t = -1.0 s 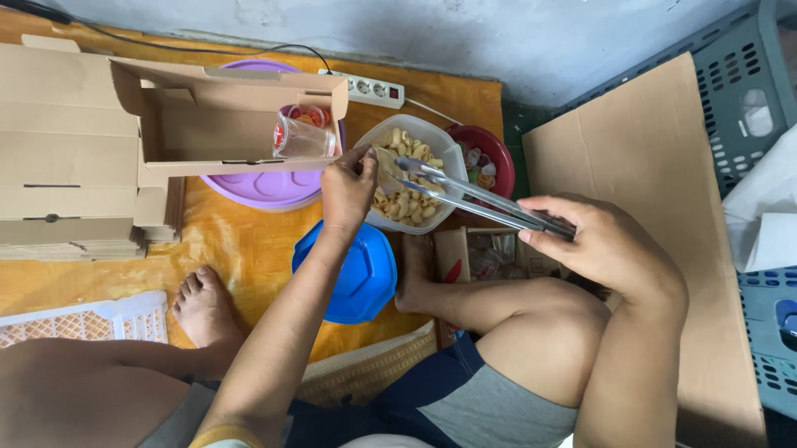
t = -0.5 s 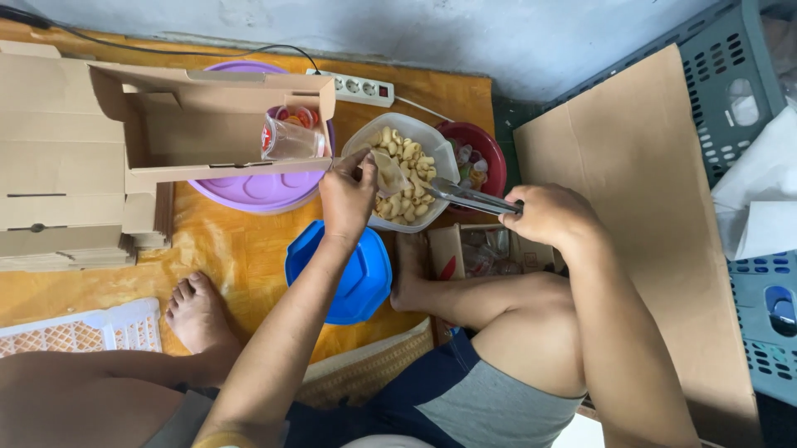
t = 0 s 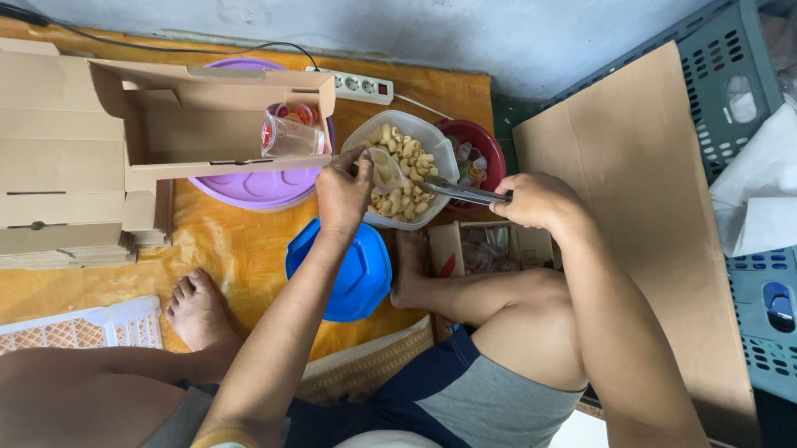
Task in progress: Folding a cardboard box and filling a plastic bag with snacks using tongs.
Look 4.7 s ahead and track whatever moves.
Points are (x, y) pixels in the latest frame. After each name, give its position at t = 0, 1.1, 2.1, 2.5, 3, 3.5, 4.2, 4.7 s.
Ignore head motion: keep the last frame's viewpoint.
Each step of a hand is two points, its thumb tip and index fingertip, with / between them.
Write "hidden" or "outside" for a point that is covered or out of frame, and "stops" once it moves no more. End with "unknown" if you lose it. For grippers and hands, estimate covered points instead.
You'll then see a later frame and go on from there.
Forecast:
metal tongs: (462, 192) (484, 181) (444, 184) (474, 188) (477, 175) (437, 175) (477, 168) (468, 182)
left hand: (361, 154)/(361, 147) (354, 146)/(355, 138) (352, 147)/(353, 140) (357, 150)/(357, 146) (346, 146)/(348, 139) (344, 145)/(347, 139) (354, 146)/(354, 142) (356, 147)/(359, 142)
right hand: (497, 206)/(500, 197) (512, 207)/(514, 185) (472, 202)/(473, 191) (517, 220)/(508, 199) (505, 207)/(508, 181) (461, 197)/(464, 179) (520, 199)/(515, 180) (510, 215)/(503, 191)

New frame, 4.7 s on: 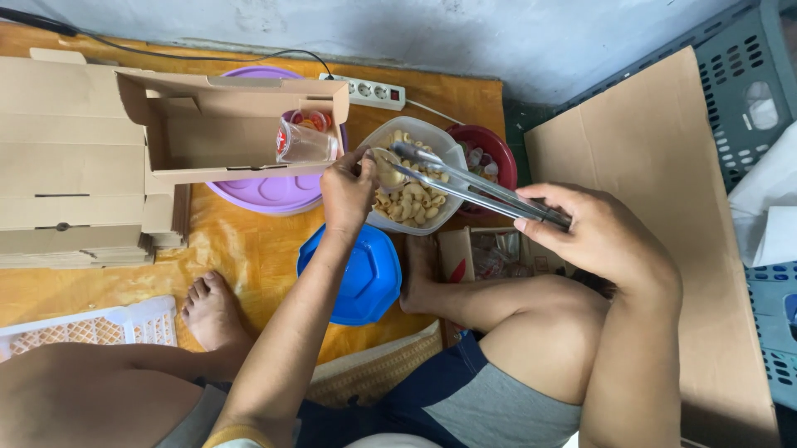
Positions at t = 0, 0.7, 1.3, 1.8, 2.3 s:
metal tongs: (481, 189) (430, 106) (474, 89) (463, 94) (466, 91)
small clear plastic snack bag: (389, 171) (425, 181) (446, 172) (437, 184) (439, 185)
left hand: (369, 153)/(372, 148) (402, 160)/(405, 153) (438, 185)/(425, 138) (449, 203)/(441, 169) (447, 218)/(440, 161)
right hand: (522, 223)/(516, 199) (455, 183)/(465, 184) (479, 162)/(476, 162) (471, 163)/(469, 165) (472, 163)/(476, 169)

